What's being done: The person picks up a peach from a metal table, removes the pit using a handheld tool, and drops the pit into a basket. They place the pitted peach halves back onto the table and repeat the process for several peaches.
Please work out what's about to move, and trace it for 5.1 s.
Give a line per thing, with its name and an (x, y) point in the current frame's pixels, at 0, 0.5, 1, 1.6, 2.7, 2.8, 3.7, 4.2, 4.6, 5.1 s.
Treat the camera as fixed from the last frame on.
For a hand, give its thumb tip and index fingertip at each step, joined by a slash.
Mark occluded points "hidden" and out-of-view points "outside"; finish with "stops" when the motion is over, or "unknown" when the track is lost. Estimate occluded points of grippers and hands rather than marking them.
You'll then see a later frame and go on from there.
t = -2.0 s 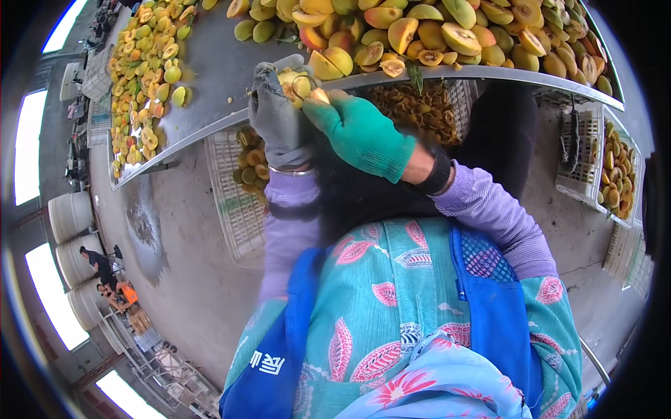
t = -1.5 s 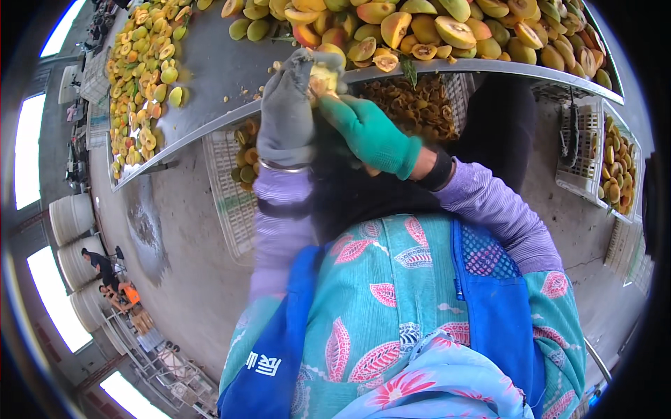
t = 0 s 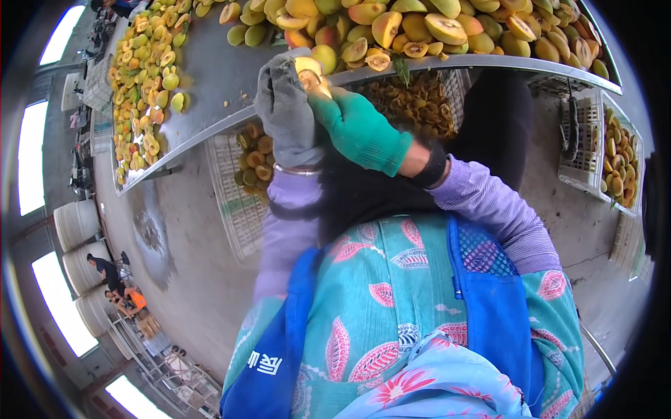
wooden-handled pitting tool: (322, 92) (347, 128) (383, 136) (327, 92) (343, 125) (343, 129) (320, 88) (352, 128) (344, 137) (365, 130)
yellow peach half: (308, 73) (315, 61) hidden hidden hidden hidden hidden hidden hidden hidden
yellow-green peach half: (324, 59) (324, 59) (324, 59) (304, 85) (293, 92) (285, 98) hidden hidden hidden hidden
orange-yellow peach half: hidden hidden hidden hidden (318, 58) (318, 58) (307, 75) (309, 72) (318, 81) (236, 148)
left hand: (279, 65)/(298, 57) (287, 40)/(319, 45) (243, 112)/(243, 113) (275, 64)/(312, 53) (280, 70)/(301, 69) (265, 81)/(284, 71) (283, 66)/(311, 56) (284, 59)/(309, 43) (294, 57)/(324, 60) (199, 140)/(222, 125)
right hand: (310, 96)/(317, 108) (319, 78)/(321, 122) (363, 99)/(360, 124) (321, 98)/(336, 101) (332, 86)/(333, 122) (331, 89)/(334, 127) (311, 94)/(327, 101) (321, 92)/(324, 130) (323, 94)/(324, 134) (354, 93)/(355, 128)

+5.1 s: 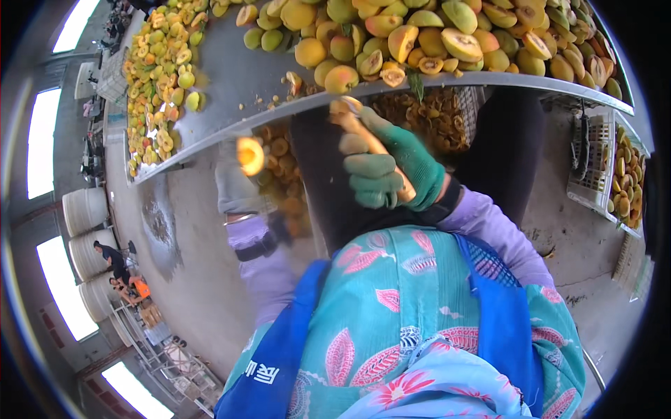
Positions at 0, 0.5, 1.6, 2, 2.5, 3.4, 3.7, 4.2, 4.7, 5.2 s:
wooden-handled pitting tool: (374, 147) (384, 139) (338, 97) (337, 101) (339, 160) (355, 99) (369, 158) (366, 159) (398, 133) (338, 95)
orange-yellow peach half: (309, 52) (309, 52) (321, 85) (329, 84) (298, 103) hidden hidden hidden hidden hidden
red-blushed peach half: (342, 80) (342, 80) (342, 80) (342, 80) (342, 80) (347, 89) (350, 82) (267, 127) hidden hidden
yellow peach half: hidden hidden hidden hidden hidden hidden hidden (326, 79) (327, 65) (322, 86)
left hand: (213, 143)/(237, 130) (283, 50)/(288, 43) (293, 64)/(317, 56) (300, 62)/(324, 59) (280, 88)/(302, 84) (340, 75)/(340, 60) (329, 61)/(346, 56) (257, 104)/(275, 99) (329, 75)/(320, 62) (290, 71)/(322, 59)
right hand: (365, 109)/(364, 145) (363, 83)/(364, 110) (329, 105)/(344, 106) (328, 107)/(334, 110) (338, 111)/(341, 153) (345, 103)/(345, 111) (346, 95)/(339, 126) (358, 116)/(365, 158) (388, 92)/(379, 118) (328, 100)/(339, 111)

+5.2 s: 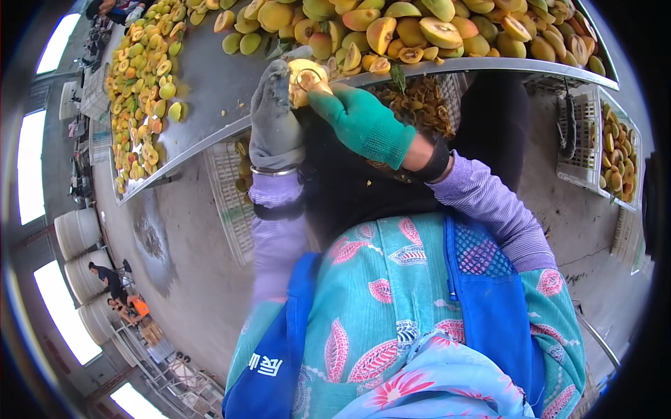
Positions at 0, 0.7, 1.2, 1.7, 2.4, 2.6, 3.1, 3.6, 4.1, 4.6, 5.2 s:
wooden-handled pitting tool: (323, 90) (341, 137) (332, 123) (364, 133) (314, 82) (309, 86) (354, 130) (333, 138) (377, 137) (343, 76) (319, 79)
yellow peach half: (307, 81) (329, 76) (299, 76) hidden hidden hidden hidden hidden hidden hidden hidden
large yellow peach half: (275, 16) (275, 16) (275, 16) (275, 16) (289, 75) (294, 80) (330, 71) (308, 83) (244, 162) hidden hidden
green peach half: hidden hidden hidden hidden hidden hidden (282, 64) (282, 64) (282, 64) (278, 60) (309, 73)
left hand: (273, 68)/(305, 55) (313, 47)/(329, 56) (282, 68)/(302, 62) (277, 33)/(252, 21) (255, 63)/(288, 41) (266, 62)/(290, 46) (306, 57)/(318, 51) (278, 55)/(314, 63) (232, 122)/(237, 122) (272, 56)/(284, 36) (284, 58)/(304, 47)
right hand: (313, 96)/(325, 107) (321, 88)/(322, 126) (314, 92)/(321, 125) (351, 97)/(348, 123) (307, 88)/(318, 98) (306, 92)/(316, 107) (325, 82)/(324, 123) (319, 96)/(320, 134) (360, 104)/(353, 133) (337, 77)/(343, 99) (316, 84)/(323, 99)

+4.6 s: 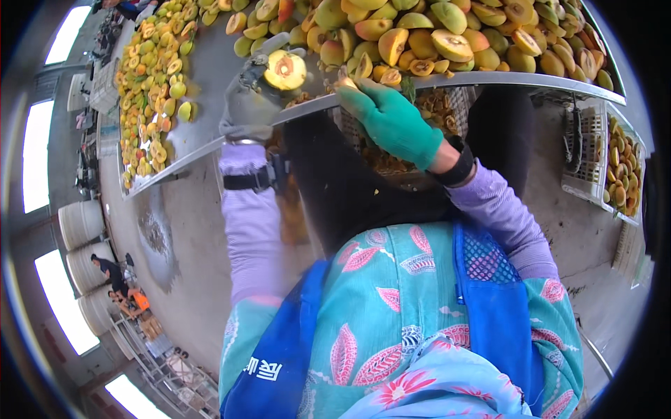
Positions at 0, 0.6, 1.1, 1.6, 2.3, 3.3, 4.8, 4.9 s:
wooden-handled pitting tool: (348, 88) (324, 90) (332, 87) (353, 122) (340, 125) (345, 145) (375, 105) (318, 85)
green peach half: (285, 70) (315, 84) (322, 75) (333, 72) (344, 71) (335, 87) hidden hidden
red-blushed peach half: hidden hidden hidden hidden hidden hidden (284, 47) (289, 77)
left hand: (279, 66)/(291, 46) (291, 69)/(310, 58) (297, 58)/(313, 53) (324, 49)/(337, 52) (333, 58)/(343, 54) (329, 63)/(351, 73) (282, 58)/(288, 40) (278, 80)/(294, 53)
right hand: (343, 89)/(348, 110) (322, 95)/(328, 110) (325, 90)/(323, 110) (343, 81)/(330, 111) (336, 78)/(327, 113) (324, 97)/(325, 133) (352, 69)/(355, 91) (313, 90)/(329, 95)

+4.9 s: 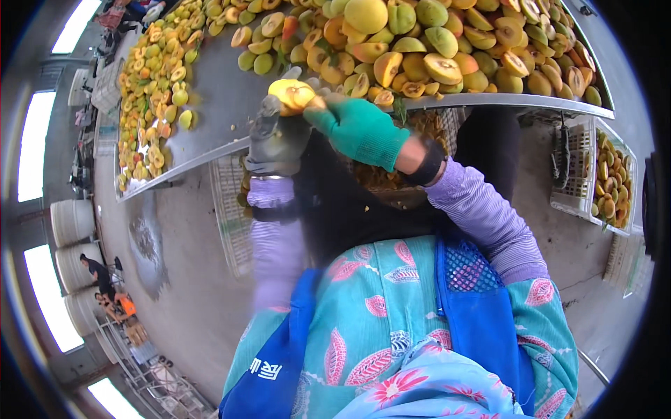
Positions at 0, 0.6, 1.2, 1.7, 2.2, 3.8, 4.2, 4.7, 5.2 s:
wooden-handled pitting tool: (318, 104) (324, 113) (355, 164) (350, 160) (352, 161) (372, 151) (327, 118) (334, 131) (349, 162)
red-blushed peach half: (291, 94) (308, 110) (342, 106) (348, 106) (346, 114) hidden hidden hidden hidden
small green peach half: (263, 64) (263, 64) (263, 64) (263, 64) (263, 64) (262, 71) (293, 113) (320, 111) (324, 117)
left hand: (281, 96)/(297, 71) (285, 98)/(304, 79) (315, 90)/(327, 84) (353, 81)/(356, 86) (356, 94)/(361, 111) (258, 66)/(259, 61) (274, 92)/(303, 88) (303, 91)/(320, 86) (334, 104)/(345, 104)
right hand: (313, 108)/(328, 114) (316, 119)/(325, 135) (328, 122)/(325, 150) (337, 111)/(330, 142) (345, 118)/(337, 147) (354, 119)/(355, 140) (319, 125)/(329, 128) (323, 127)/(320, 141) (342, 122)/(334, 150)

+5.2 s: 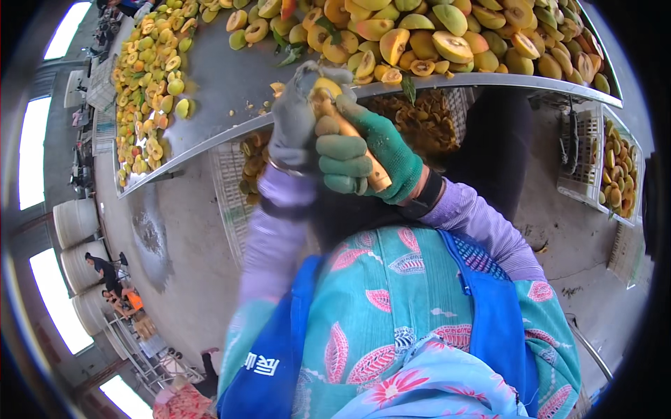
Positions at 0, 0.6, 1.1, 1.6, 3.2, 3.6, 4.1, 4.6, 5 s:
wooden-handled pitting tool: (352, 141) (366, 127) (370, 81) (373, 71) hidden (384, 69) (340, 69) (346, 81) (345, 84)
yellow-green peach half: hidden (294, 61) hidden hidden hidden (331, 50) (291, 55) (309, 67) (324, 64)
left hand: (334, 80)/(345, 80) (248, 115)/(248, 110) (307, 70)/(306, 52) (383, 33)/(386, 17) (335, 58)/(338, 53) (321, 52)/(325, 36) (323, 60)/(322, 48) (338, 68)/(335, 51) (317, 49)/(341, 50)
right hand: (343, 99)/(337, 128) (358, 87)/(354, 119) (355, 84)/(356, 124) (359, 68)/(360, 106) (351, 109)/(352, 92) (370, 75)/(377, 88) (333, 76)/(349, 85) (341, 85)/(349, 94) (336, 91)/(333, 110)

